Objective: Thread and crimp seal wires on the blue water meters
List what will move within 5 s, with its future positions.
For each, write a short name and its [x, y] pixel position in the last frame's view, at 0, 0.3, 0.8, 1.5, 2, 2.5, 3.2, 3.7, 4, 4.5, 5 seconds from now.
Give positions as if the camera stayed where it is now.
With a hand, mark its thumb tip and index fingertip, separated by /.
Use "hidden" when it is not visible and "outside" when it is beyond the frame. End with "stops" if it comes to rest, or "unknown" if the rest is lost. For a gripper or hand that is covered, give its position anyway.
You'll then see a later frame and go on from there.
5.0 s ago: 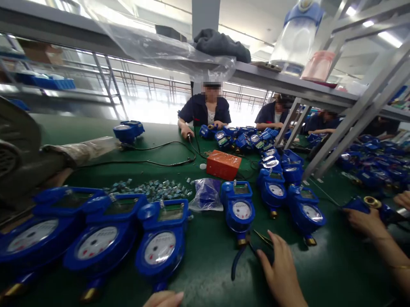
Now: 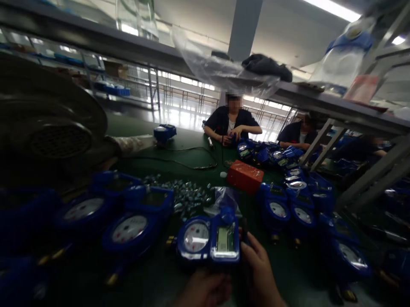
blue water meter: [209, 240] [213, 240] [216, 237] [219, 238] [218, 240] [219, 239] [220, 239] [214, 239] [213, 244] [217, 243] [219, 261]
blue-handled cutting pliers: [245, 243] [258, 280] [250, 294] [244, 292] [248, 296] [247, 296] [268, 280] [254, 238] [252, 243] [251, 235] outside
left hand: [229, 270]/[230, 264] [231, 273]/[233, 271] [230, 272]/[232, 281] [228, 273]/[231, 281] [227, 275]/[231, 282] [228, 275]/[233, 280] [228, 276]/[231, 277] [230, 286]/[235, 283] [217, 297]/[223, 301] [218, 226]/[218, 214] [217, 251]/[209, 248]
right hand: [246, 246]/[244, 232] [259, 295]/[249, 269] outside/[245, 306] [245, 299]/[243, 306] outside outside [254, 286]/[256, 281] [246, 245]/[245, 238] [243, 248]/[242, 240] [244, 239]/[241, 230] outside

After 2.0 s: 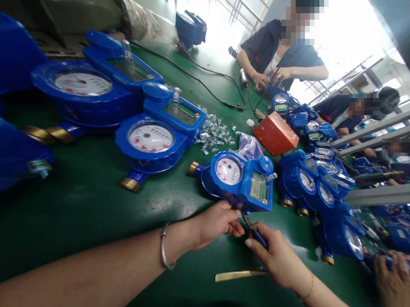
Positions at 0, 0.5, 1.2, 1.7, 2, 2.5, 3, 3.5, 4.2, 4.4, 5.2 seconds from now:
blue water meter: [239, 181] [240, 180] [240, 181] [237, 179] [235, 183] [245, 184] [247, 203] [256, 223] [253, 221] [259, 212] [260, 207]
blue-handled cutting pliers: [254, 232] [253, 232] [289, 234] [286, 196] [278, 198] [281, 191] [244, 277] [283, 233] [291, 259] [302, 229] [236, 262]
left hand: [244, 214]/[245, 219] [245, 214]/[247, 218] [245, 215]/[243, 215] [241, 221]/[244, 219] [260, 243]/[262, 246] [255, 169]/[250, 157] [251, 194]/[234, 186] [261, 233]/[231, 222] [226, 211]/[224, 196] [229, 226]/[226, 208] [228, 235]/[222, 215]
right hand: [247, 242]/[250, 245] [247, 240]/[248, 245] [273, 233]/[272, 228] [276, 198]/[272, 190] [269, 199]/[265, 191] [275, 193]/[269, 182] [254, 282]/[242, 273] [278, 231]/[280, 222] [279, 255]/[279, 240] [294, 230]/[288, 218] [227, 283]/[216, 270]

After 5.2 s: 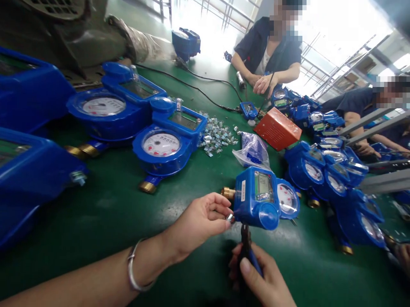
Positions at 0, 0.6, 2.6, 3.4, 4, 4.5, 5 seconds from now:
blue water meter: [264, 198] [265, 196] [266, 209] [274, 195] [273, 194] [270, 207] [276, 219]
blue-handled cutting pliers: [247, 250] [243, 242] [308, 271] [329, 246] [326, 258] [328, 237] [328, 257]
gold tweezers: [294, 222] [294, 222] [294, 222] [294, 222] [294, 222] [294, 222] [303, 197]
left hand: [236, 225]/[230, 208] [236, 227]/[231, 211] [221, 218]/[235, 216] [257, 170]/[254, 158] [265, 188]/[259, 157] [264, 192]/[264, 168] [271, 248]/[260, 182]
right hand: [240, 267]/[230, 259] [237, 249]/[228, 252] [276, 266]/[270, 258] [271, 241]/[271, 213] [292, 258]/[297, 240] [303, 233]/[300, 221] [301, 207]/[295, 193]

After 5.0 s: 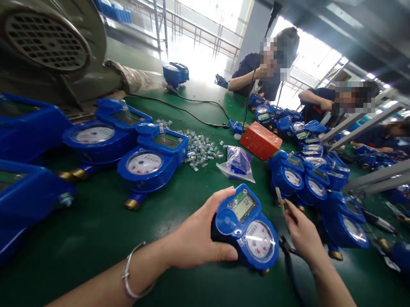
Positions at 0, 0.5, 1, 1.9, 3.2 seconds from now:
gold tweezers: [282, 206] [280, 245] [266, 242] [255, 231] [264, 224]
left hand: [240, 255]/[235, 194] [236, 251]/[232, 197] [241, 253]/[234, 203] [241, 252]/[232, 198] [236, 255]/[252, 275]
right hand: [288, 217]/[282, 203] [272, 248]/[274, 248] [263, 248]/[263, 242] [256, 244]/[250, 236] [261, 241]/[260, 235]

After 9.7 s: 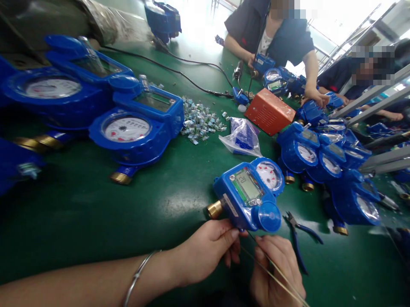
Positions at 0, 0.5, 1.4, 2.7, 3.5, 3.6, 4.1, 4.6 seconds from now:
gold tweezers: [277, 275] [285, 260] hidden [276, 229] [266, 279] [265, 278] [282, 236] [277, 229]

